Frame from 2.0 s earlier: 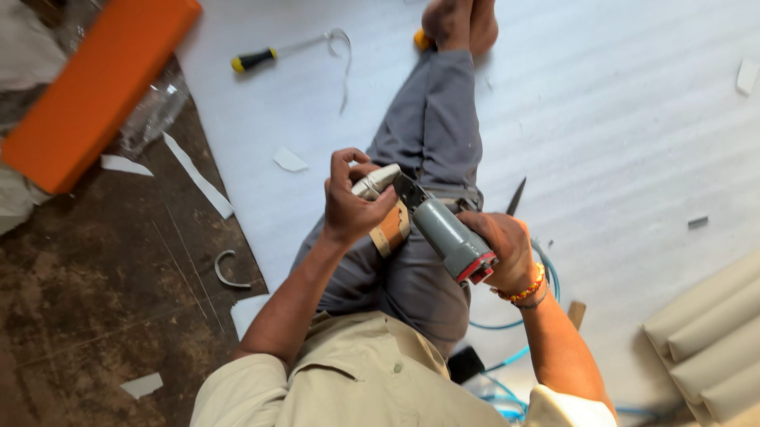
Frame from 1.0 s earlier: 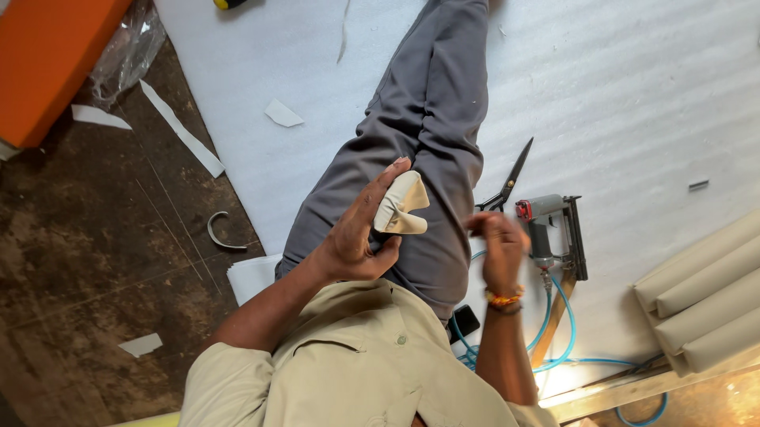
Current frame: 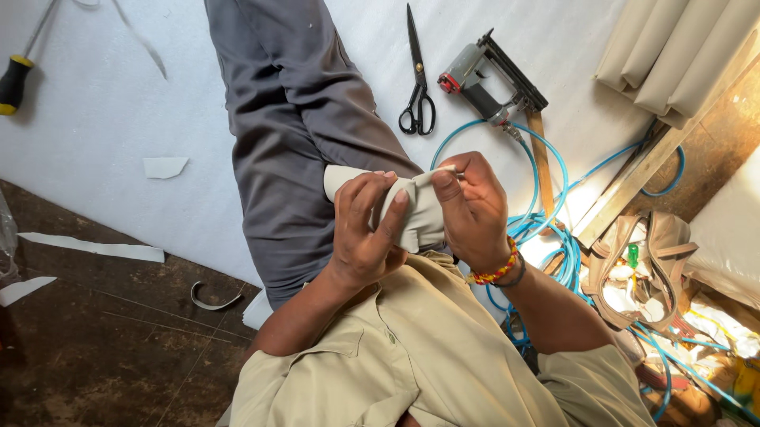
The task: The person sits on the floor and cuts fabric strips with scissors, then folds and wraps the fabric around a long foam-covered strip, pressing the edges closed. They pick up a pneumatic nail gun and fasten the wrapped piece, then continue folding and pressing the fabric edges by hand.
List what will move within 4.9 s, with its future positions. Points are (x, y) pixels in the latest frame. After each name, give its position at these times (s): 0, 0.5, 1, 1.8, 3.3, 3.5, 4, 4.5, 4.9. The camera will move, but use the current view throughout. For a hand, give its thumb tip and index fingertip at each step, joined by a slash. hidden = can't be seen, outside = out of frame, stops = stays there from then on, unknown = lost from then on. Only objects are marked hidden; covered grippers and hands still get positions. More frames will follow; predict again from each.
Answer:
long strip wrapped in cream fabric: (392, 204) (369, 197) (367, 192) (370, 202) (341, 230) (341, 229) (351, 234) (367, 239) (380, 223)
left hand: (397, 231)/(404, 190) (391, 218)/(379, 166) (379, 223)/(396, 172) (361, 187)/(352, 177) (354, 242)/(359, 238) (368, 252)/(357, 244) (376, 267)/(352, 265) (398, 273)/(397, 259) (401, 232)/(406, 236)
right hand: (441, 176)/(438, 176) (398, 159)/(389, 171) (382, 157)/(375, 165) (395, 219)/(375, 168) (370, 223)/(350, 204) (367, 229)/(352, 210) (381, 249)/(368, 250) (409, 269)/(403, 265) (411, 236)/(407, 230)

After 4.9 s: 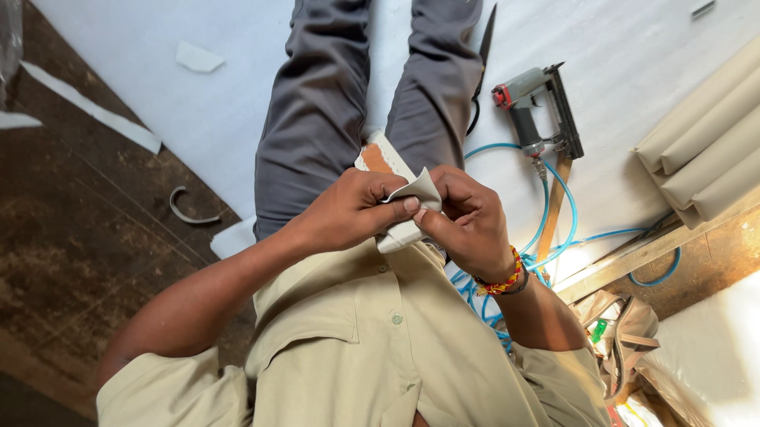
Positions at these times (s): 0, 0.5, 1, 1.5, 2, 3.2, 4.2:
long strip wrapped in cream fabric: (397, 190) (413, 181) (408, 180) (409, 175) (392, 133) (384, 138) (394, 150)
left hand: (415, 206)/(416, 214) (425, 176)/(400, 199) (406, 167)/(387, 191) (407, 157)/(402, 183) (385, 108)/(394, 133) (375, 116)/(381, 142) (393, 131)/(399, 155)
right hand: (422, 215)/(421, 207) (458, 193)/(465, 171) (411, 218)/(435, 167) (460, 160)/(443, 155) (429, 180)/(390, 144) (387, 183)/(380, 174) (401, 210)/(385, 178)

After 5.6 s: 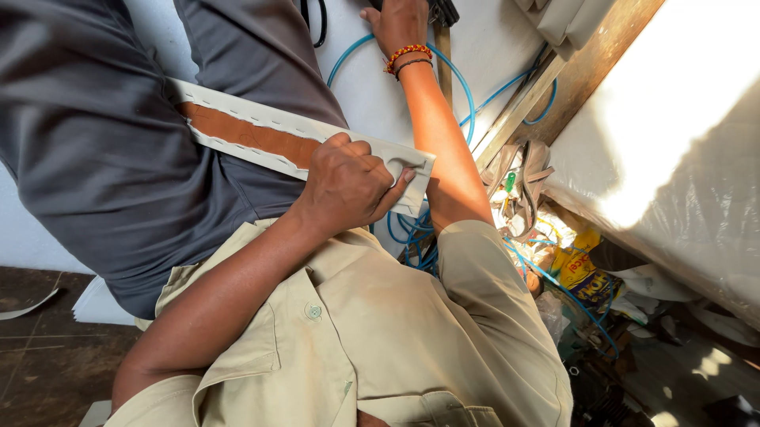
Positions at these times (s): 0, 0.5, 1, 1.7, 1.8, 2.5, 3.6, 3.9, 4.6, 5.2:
grey and red pneumatic nail gun: hidden (625, 58) (499, 172) (495, 171) (510, 171) (482, 181) (564, 96) (426, 45) (388, 52) (388, 52)
long strip wrapped in cream fabric: (297, 144) (294, 122) (290, 127) (289, 126) (290, 126) (289, 125) (295, 129) (291, 149) (216, 86) (57, 107)
left hand: (410, 173)/(366, 192) (423, 129)/(394, 146) (423, 139)/(397, 156) (422, 138)/(395, 153) (421, 137)/(395, 152) (423, 139)/(396, 154) (423, 142)/(387, 161) (395, 172)/(376, 136) (174, 25)/outside outside

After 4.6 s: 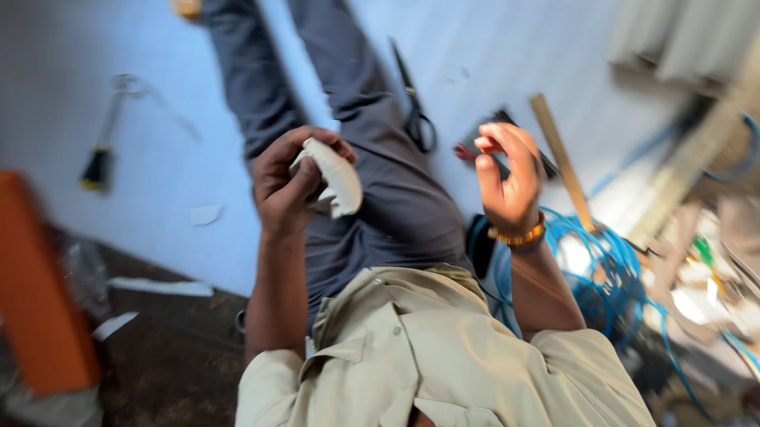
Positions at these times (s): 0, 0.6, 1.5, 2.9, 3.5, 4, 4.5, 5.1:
long strip wrapped in cream fabric: (332, 180) (283, 201) (240, 201) (290, 155) (309, 139) (353, 193) (333, 203) (344, 190)
left hand: (315, 159)/(332, 140) (202, 187)/(202, 178) (219, 228)/(163, 184) (302, 166)/(294, 146) (295, 162)/(283, 111) (377, 197)/(349, 154) (390, 192)/(350, 148) (368, 182)/(342, 144)
right hand: (476, 154)/(484, 135) (479, 167)/(508, 139) (403, 187)/(411, 143) (308, 153)/(294, 106) (323, 142)/(316, 122) (326, 144)/(305, 129) (374, 216)/(331, 202) (363, 194)/(358, 177)

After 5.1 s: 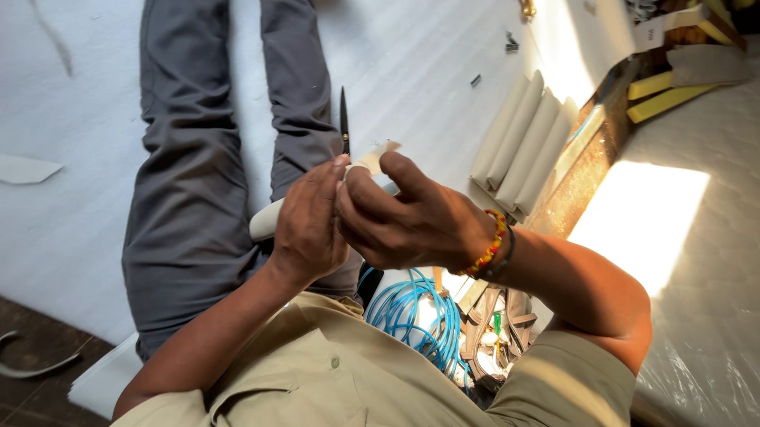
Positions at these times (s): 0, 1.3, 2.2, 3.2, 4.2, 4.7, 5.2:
long strip wrapped in cream fabric: (327, 199) (347, 195) (320, 185) (324, 195) (330, 180) (305, 183) (311, 195)
left hand: (342, 200)/(337, 157) (333, 208)/(347, 167) (299, 211)/(303, 173) (334, 217)/(329, 154) (319, 206)/(306, 143) (308, 204)/(279, 147) (319, 224)/(287, 167)
right hand: (354, 208)/(356, 191) (367, 219)/(358, 244) (347, 213)/(338, 242) (392, 190)/(385, 227) (345, 207)/(336, 233) (317, 218)/(298, 216) (298, 244)/(312, 230)

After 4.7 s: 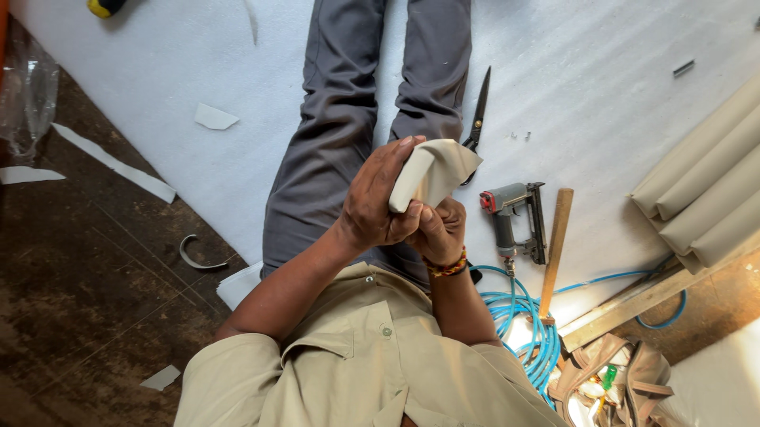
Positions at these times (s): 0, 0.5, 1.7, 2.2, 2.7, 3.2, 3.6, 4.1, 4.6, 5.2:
long strip wrapped in cream fabric: (425, 176) (427, 193) (434, 214) (445, 228) (450, 220) (450, 206) (451, 201) (447, 225) (429, 255) (419, 288)
left hand: (422, 201)/(407, 140) (428, 221)/(410, 161) (454, 239)/(437, 195) (466, 270)/(455, 201) (456, 235)/(466, 180) (483, 224)/(471, 166) (486, 222)/(479, 160) (458, 247)/(469, 185) (420, 267)/(454, 234) (401, 350)/(434, 299)
right hand: (429, 210)/(412, 204) (403, 238)/(418, 230) (467, 246)/(466, 206) (470, 282)/(514, 226) (463, 261)/(460, 251) (488, 237)/(484, 229) (496, 232)/(484, 223) (530, 254)/(533, 255) (479, 279)/(472, 293) (462, 362)/(439, 307)

